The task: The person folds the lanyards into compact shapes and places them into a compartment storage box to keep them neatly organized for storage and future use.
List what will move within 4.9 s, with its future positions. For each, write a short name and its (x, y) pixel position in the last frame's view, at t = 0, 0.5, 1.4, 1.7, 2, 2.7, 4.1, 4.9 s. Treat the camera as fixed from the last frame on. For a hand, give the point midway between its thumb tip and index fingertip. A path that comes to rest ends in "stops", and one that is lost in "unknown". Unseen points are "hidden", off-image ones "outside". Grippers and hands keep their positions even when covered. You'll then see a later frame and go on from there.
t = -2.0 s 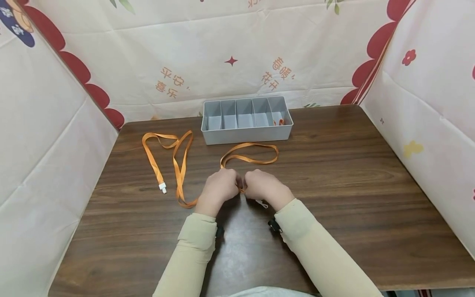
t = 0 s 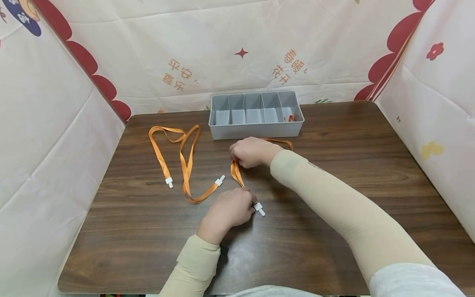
orange lanyard with white clip: (235, 164) (241, 163) (239, 164) (239, 164) (237, 165) (238, 167) (238, 145) (246, 138)
left hand: (261, 208) (262, 210) (261, 206) (258, 202) (257, 201) (255, 199) (254, 127) (260, 118)
right hand: (245, 161) (249, 157) (251, 160) (255, 165) (249, 162) (248, 163) (247, 120) (251, 108)

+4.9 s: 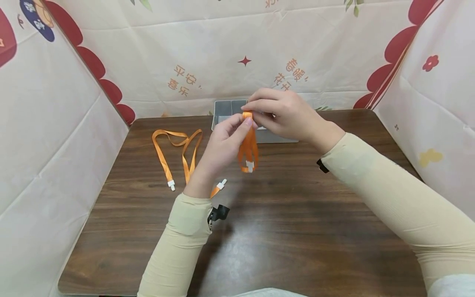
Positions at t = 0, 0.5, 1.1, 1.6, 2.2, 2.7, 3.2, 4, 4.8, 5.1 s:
orange lanyard with white clip: (249, 142) (251, 143) (250, 139) (258, 129) (261, 120) (270, 116) (274, 111) (274, 104) (277, 106) (278, 107)
left hand: (263, 123) (261, 130) (266, 126) (272, 131) (275, 136) (277, 149) (282, 153) (277, 147) stops
right hand: (254, 113) (253, 117) (256, 108) (266, 89) (263, 89) (275, 72) (273, 72) (281, 59) (282, 62) (283, 63)

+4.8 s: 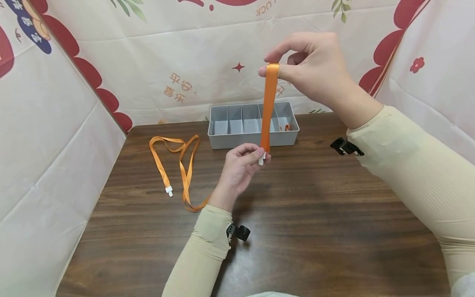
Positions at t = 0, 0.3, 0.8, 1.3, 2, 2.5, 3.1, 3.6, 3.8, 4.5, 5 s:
orange lanyard with white clip: (269, 110) (269, 111) (268, 111) (267, 111) (265, 116) (266, 116) (266, 114) (268, 113) (268, 113) (267, 116) (264, 118)
right hand: (271, 69) (272, 69) (272, 72) (271, 73) (268, 75) (266, 77) (269, 76) (270, 72) (270, 72) (269, 78) (267, 82)

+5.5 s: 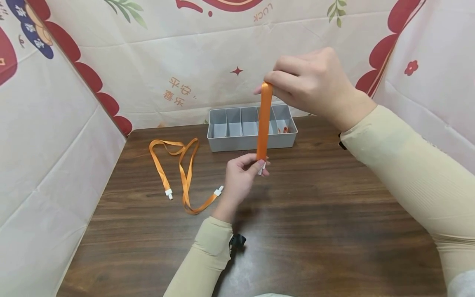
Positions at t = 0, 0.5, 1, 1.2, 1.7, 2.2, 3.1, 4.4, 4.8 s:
orange lanyard with white clip: (264, 124) (265, 122) (271, 123) (271, 129) (267, 145) (249, 131) (250, 129) (249, 143) (246, 142)
left hand: (274, 160) (275, 162) (278, 170) (284, 181) (277, 177) (266, 155) (266, 150) (254, 125) (252, 124)
right hand: (274, 83) (272, 81) (272, 79) (270, 83) (263, 119) (263, 141) (262, 140) (256, 153) (254, 153)

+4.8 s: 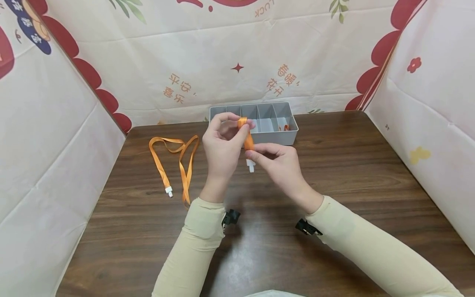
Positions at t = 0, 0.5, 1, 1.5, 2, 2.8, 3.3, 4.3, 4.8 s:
left hand: (253, 122) (253, 118) (254, 118) (257, 119) (258, 120) (257, 122) (248, 109) (250, 110) (253, 110)
right hand: (255, 150) (256, 146) (262, 149) (261, 149) (259, 154) (260, 156) (268, 151) (264, 150) (264, 149)

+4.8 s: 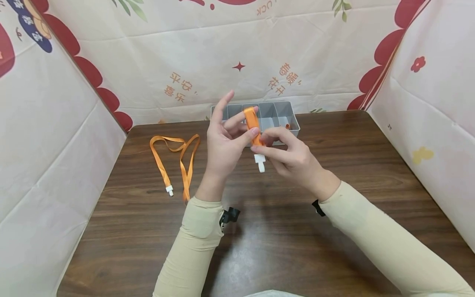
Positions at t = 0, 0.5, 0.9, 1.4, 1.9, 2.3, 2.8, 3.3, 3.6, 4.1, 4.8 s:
orange lanyard with white clip: (255, 134) (255, 130) (262, 144) (255, 159) (252, 154) (249, 152) (246, 143) (252, 141) (249, 145) (241, 143) (250, 140)
left hand: (254, 109) (257, 113) (259, 119) (263, 122) (262, 122) (259, 121) (250, 115) (256, 116) (262, 113) (260, 84) (271, 68)
right hand: (265, 149) (268, 142) (271, 131) (273, 149) (275, 159) (276, 162) (281, 187) (278, 186) (259, 167) (250, 164) (247, 164)

